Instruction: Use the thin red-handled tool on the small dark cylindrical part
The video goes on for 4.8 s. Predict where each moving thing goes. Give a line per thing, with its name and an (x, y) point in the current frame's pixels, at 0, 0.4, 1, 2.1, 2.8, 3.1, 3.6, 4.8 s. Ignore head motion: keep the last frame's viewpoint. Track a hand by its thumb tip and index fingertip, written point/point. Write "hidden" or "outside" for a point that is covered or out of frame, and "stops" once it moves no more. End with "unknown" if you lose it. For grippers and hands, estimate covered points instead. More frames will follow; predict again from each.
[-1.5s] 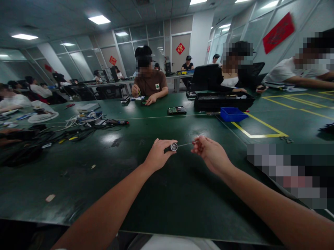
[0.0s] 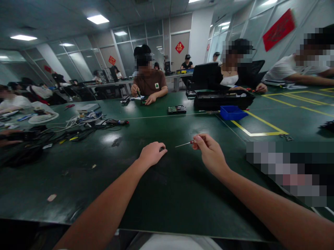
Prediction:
small dark cylindrical part with silver rim: (162, 149) (153, 141) (109, 141) (37, 171) (51, 164) (86, 149) (161, 144) (172, 148)
left hand: (166, 150)/(165, 150) (161, 141)/(160, 142) (110, 134)/(111, 132) (40, 170)/(36, 164) (52, 161)/(48, 157) (86, 147)/(86, 140) (161, 145)/(166, 138) (175, 152)/(178, 142)

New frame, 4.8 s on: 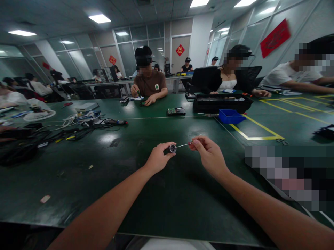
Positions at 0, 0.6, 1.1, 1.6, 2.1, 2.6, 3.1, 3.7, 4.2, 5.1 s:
right hand: (193, 140)/(192, 140) (192, 143)/(188, 147) (197, 136)/(194, 141) (198, 138)/(194, 140) (194, 143)/(191, 143) (194, 143)/(188, 144) (197, 137)/(192, 141) (191, 144)/(189, 144) (199, 141)/(195, 142) (194, 143)/(191, 145)

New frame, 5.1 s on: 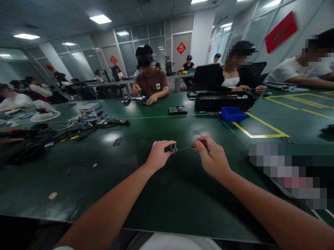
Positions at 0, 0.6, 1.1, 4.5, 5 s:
small dark cylindrical part with silver rim: (171, 147) (166, 147) (172, 160) hidden hidden
left hand: (174, 152)/(176, 143) (175, 148)/(171, 146) (178, 165)/(177, 160) unknown

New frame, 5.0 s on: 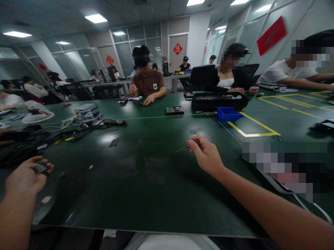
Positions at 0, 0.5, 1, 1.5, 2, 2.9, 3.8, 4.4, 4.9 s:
small dark cylindrical part with silver rim: hidden (58, 159) (125, 141) (166, 146) (169, 150) stops

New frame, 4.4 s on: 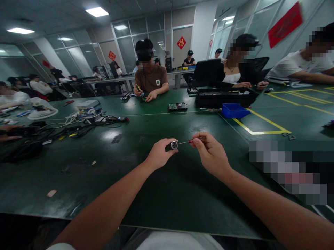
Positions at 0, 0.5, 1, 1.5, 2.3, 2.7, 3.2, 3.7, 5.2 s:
right hand: (194, 139)/(191, 138) (190, 142)/(188, 140) (187, 145)/(189, 144) (192, 140)/(188, 139) (193, 139)/(193, 137) (200, 132)/(197, 136) (194, 138)/(193, 139) stops

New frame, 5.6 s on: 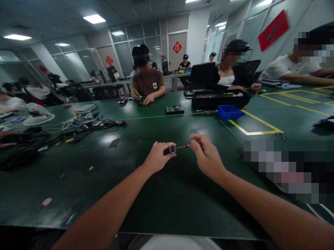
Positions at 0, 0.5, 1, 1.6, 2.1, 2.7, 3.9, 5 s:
small dark cylindrical part with silver rim: (171, 149) (169, 147) (169, 147) (169, 149) (169, 149) (170, 150) (168, 157) (139, 139)
left hand: (175, 155)/(176, 146) (173, 152)/(175, 143) (173, 152)/(174, 143) (174, 153)/(175, 144) (174, 155)/(175, 145) (175, 155)/(175, 146) (174, 158)/(176, 157) (141, 133)/(142, 133)
right hand: (192, 141)/(188, 139) (196, 133)/(193, 137) (189, 141)/(187, 141) (194, 140)/(190, 140) stops

